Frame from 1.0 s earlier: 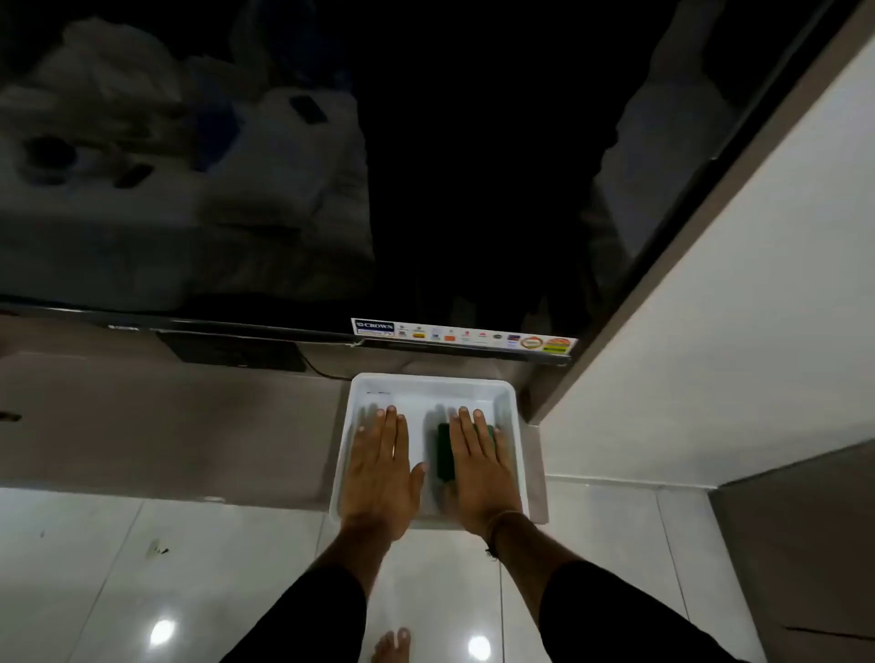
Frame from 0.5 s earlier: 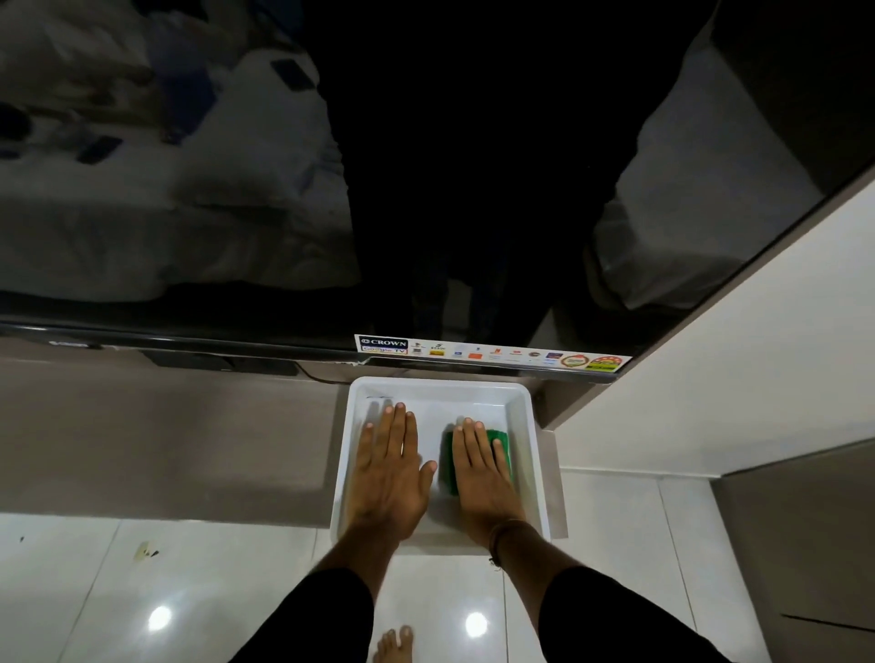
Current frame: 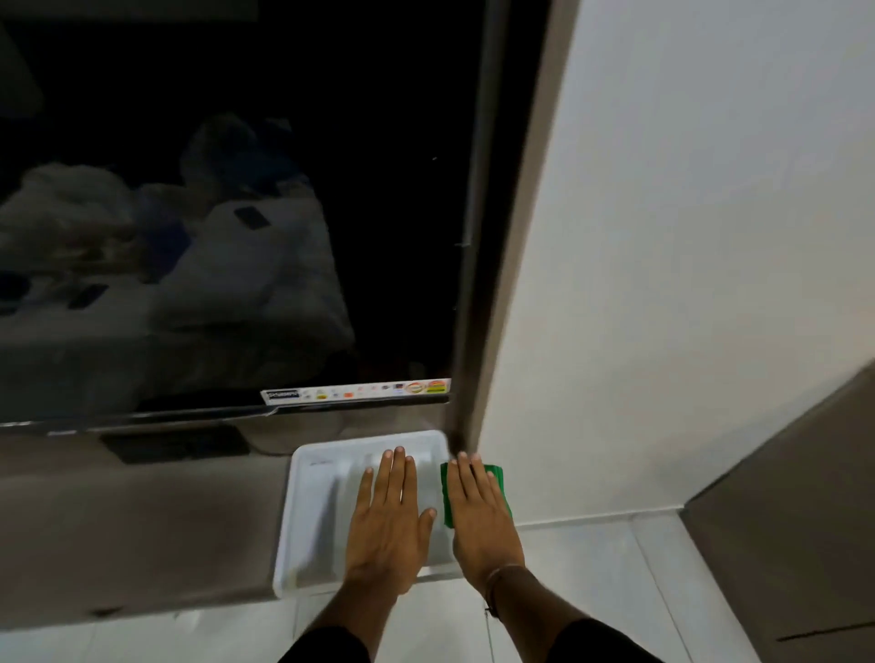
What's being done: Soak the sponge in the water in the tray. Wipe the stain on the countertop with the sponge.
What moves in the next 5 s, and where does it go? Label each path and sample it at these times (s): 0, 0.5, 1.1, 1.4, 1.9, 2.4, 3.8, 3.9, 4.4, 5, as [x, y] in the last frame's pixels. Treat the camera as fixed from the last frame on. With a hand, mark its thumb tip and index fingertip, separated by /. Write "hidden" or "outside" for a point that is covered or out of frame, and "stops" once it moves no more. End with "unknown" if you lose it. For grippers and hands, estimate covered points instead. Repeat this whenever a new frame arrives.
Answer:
green sponge: [473, 495] [847, 607] outside outside outside outside outside outside outside outside
left hand: [435, 503]/[406, 454] [791, 586]/[752, 507] outside outside outside outside outside outside outside outside
right hand: [453, 508]/[460, 453] [851, 628]/[850, 549] outside outside outside outside outside outside outside outside

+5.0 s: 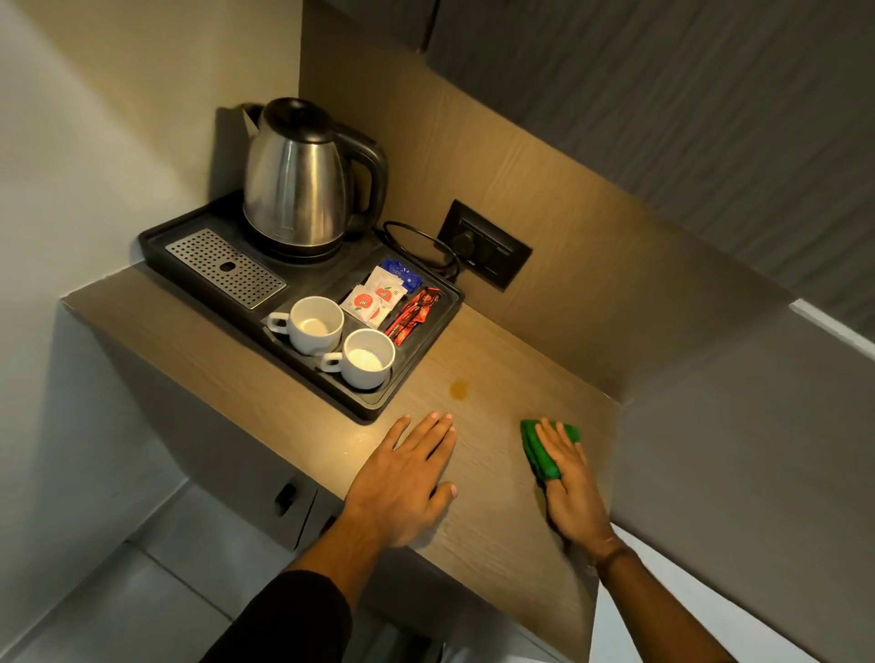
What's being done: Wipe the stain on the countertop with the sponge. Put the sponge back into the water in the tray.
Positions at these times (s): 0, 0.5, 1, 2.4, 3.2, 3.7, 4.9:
green sponge: [551, 448] [486, 419] [481, 397] [509, 412] [522, 581] [479, 552] hidden
left hand: [457, 480]/[455, 426] [457, 480]/[454, 424] [457, 480]/[454, 425] [459, 475]/[458, 420] [453, 483]/[449, 428] [376, 576]/[373, 500] unknown
right hand: [554, 481]/[538, 428] [506, 454]/[478, 405] [491, 426]/[468, 377] [509, 444]/[496, 386] [516, 623]/[514, 545] [469, 597]/[467, 517] unknown

